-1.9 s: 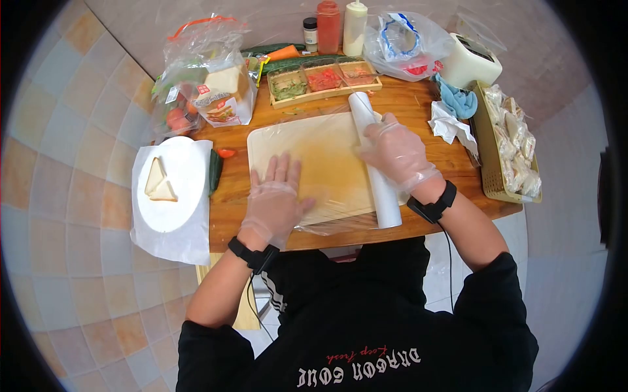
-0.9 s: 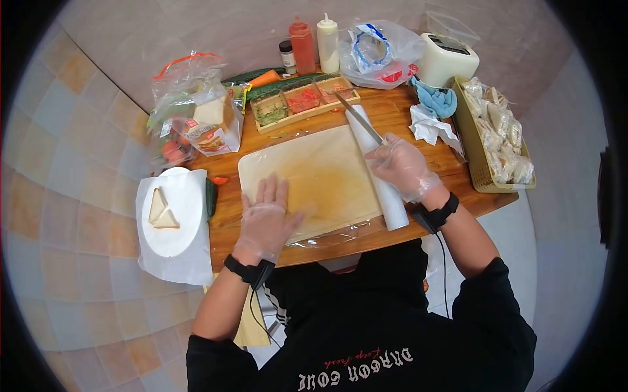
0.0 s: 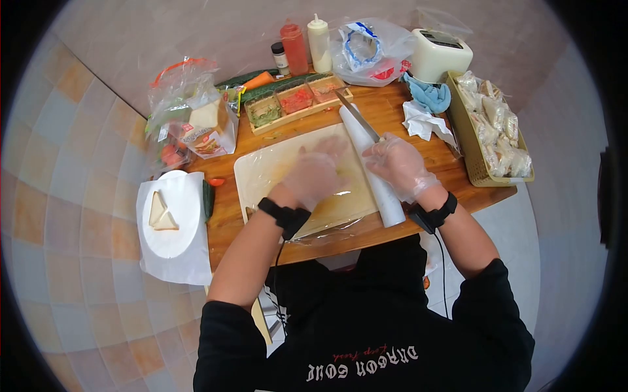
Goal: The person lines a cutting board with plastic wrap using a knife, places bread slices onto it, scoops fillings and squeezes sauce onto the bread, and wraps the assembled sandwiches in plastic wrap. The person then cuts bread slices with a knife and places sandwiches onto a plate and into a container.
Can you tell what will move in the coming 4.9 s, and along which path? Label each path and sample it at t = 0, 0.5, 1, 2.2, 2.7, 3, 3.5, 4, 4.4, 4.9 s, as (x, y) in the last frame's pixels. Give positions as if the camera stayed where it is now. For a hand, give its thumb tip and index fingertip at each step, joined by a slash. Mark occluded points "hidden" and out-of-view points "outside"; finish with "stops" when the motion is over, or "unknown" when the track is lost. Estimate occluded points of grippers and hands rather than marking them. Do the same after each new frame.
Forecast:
white roll of plastic wrap: (373, 165) (371, 164) (382, 161) stops
knife with a cream handle: (373, 133) (369, 134) (392, 128) hidden hidden hidden (367, 164) (382, 196) (397, 224) (401, 242)
left hand: (344, 182)/(343, 148) (296, 199)/(272, 161) (300, 201)/(270, 160) (342, 163)/(341, 144) (346, 162)/(344, 132) (346, 171)/(349, 133) (347, 174)/(344, 130) stops
right hand: (373, 165)/(370, 156) (369, 166)/(366, 160) (387, 155)/(386, 152) (367, 155)/(362, 134) (354, 147)/(359, 144) (356, 150)/(361, 143) (377, 193)/(374, 169) (395, 229)/(394, 198) (404, 263)/(405, 225) (406, 284)/(407, 248)

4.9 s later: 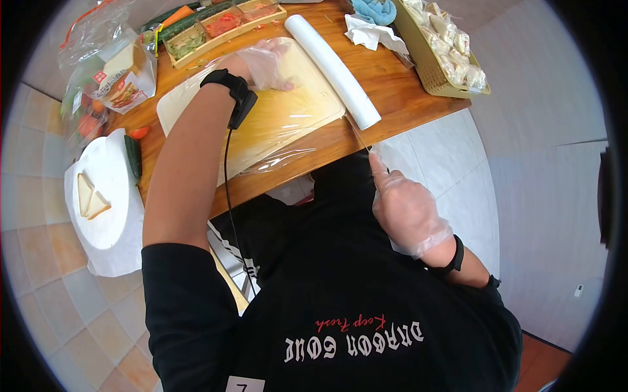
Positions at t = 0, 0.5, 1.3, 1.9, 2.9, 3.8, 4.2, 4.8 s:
white roll of plastic wrap: (335, 70) (335, 70) (335, 70) (335, 70) (335, 61) (336, 57) (339, 54) (337, 47)
knife with a cream handle: (369, 151) (382, 166) (396, 80) (368, 56) (376, 44) stops
left hand: (288, 86)/(282, 43) (288, 87)/(283, 44) (284, 87)/(280, 44) (287, 88)/(289, 43) (334, 172)/(337, 120) (336, 177)/(338, 122) stops
right hand: (387, 196)/(379, 155) (403, 207)/(393, 167) (405, 114)/(391, 78) (368, 74)/(360, 54) (356, 106)/(357, 59) (360, 97)/(362, 55) (362, 93)/(365, 49) (369, 83)/(365, 42)

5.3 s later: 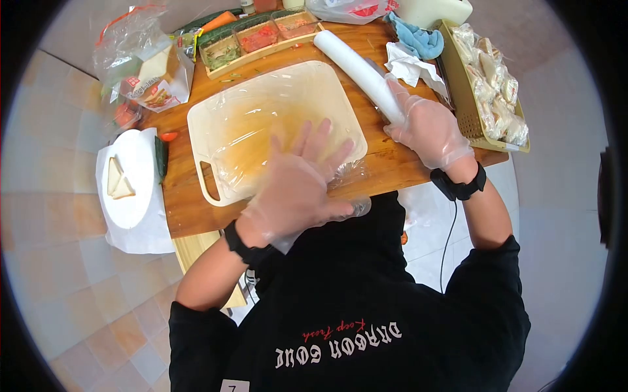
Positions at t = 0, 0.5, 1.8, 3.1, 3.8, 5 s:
white roll of plastic wrap: (366, 80) (365, 80) (404, 58) (374, 82) stops
left hand: (349, 206)/(346, 139) (332, 123)/(331, 84) (315, 97)/(310, 60) (233, 208)/(229, 192) (185, 215)/(180, 206) (136, 187)/(129, 197)
right hand: (395, 128)/(397, 78) (393, 131)/(396, 81) (418, 109)/(427, 66) (351, 178)/(342, 170) (366, 184)/(359, 174) (350, 179)/(344, 169)

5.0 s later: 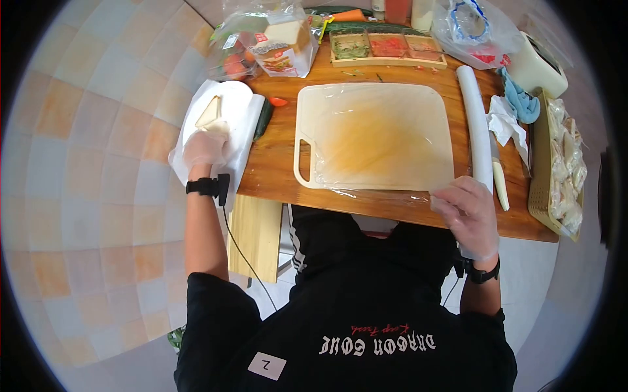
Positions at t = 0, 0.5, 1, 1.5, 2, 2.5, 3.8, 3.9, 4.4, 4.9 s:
triangular bread slice: (216, 127) (222, 113) (379, 133) stops
small metal spoon: hidden hidden hidden hidden (431, 46) (431, 49) (427, 62) (411, 89) (393, 128) (396, 130)
left hand: (224, 135)/(213, 141) (214, 134)/(212, 128) (355, 129)/(362, 112) (318, 55)/(318, 71) (340, 57)/(325, 83) (339, 61)/(327, 87) (341, 57)/(326, 89) (341, 62)/(331, 89) stops
right hand: (439, 204)/(439, 194) (451, 199)/(451, 188) (484, 133)/(480, 122) (448, 49)/(454, 54) (437, 46)/(441, 44) (439, 50)/(438, 49) (451, 67)/(446, 68) (441, 94)/(439, 95) (429, 151)/(417, 138) (426, 141)/(419, 136)

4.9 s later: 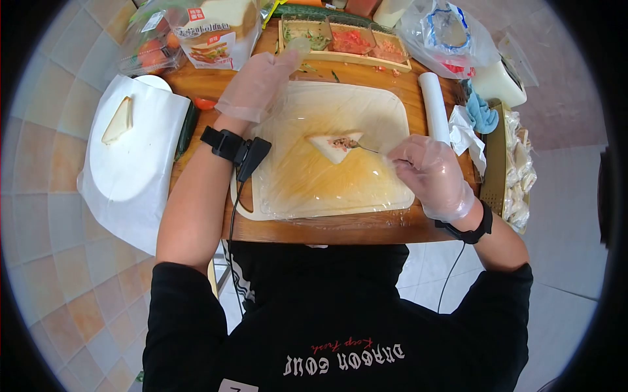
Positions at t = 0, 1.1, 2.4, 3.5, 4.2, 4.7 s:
small metal spoon: (366, 148) (365, 39) (362, 37) (367, 44) (366, 42) (377, 46)
right hand: (401, 164)/(394, 158) (381, 34)/(383, 33) (375, 38)/(388, 44) (380, 43)/(385, 49) (385, 43)/(376, 44) (404, 54)/(397, 57)

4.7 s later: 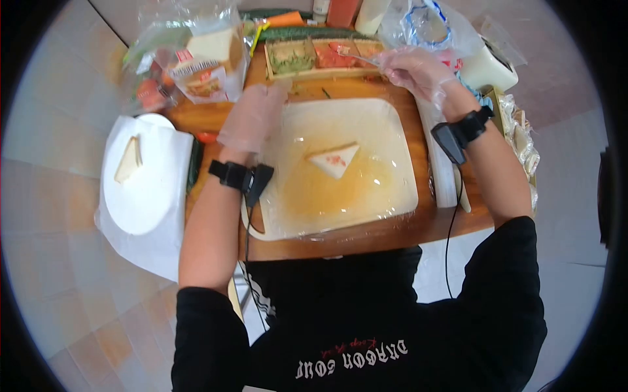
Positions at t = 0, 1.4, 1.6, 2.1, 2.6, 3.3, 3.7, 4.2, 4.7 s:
triangular bread slice: (128, 161) (128, 161) (128, 161) (128, 161) (128, 161) (125, 154) (117, 133) (122, 153) (117, 156)
small metal spoon: (359, 58) (358, 152) (355, 145) (347, 53) hidden hidden hidden hidden hidden
left hand: (290, 90)/(276, 106) (285, 89)/(277, 110) (290, 86)/(277, 108) (284, 113)/(285, 101) (109, 158)/(103, 151) (126, 167)/(121, 168) (111, 141)/(109, 145) (111, 150)/(109, 153) (239, 91)/(241, 89)
right hand: (386, 61)/(380, 66) (397, 172)/(390, 165) (397, 158)/(392, 150) (354, 44)/(362, 56) (403, 53)/(401, 41) (461, 175)/(456, 159) (477, 158)/(467, 150) (406, 92)/(399, 90) (355, 55)/(361, 55)

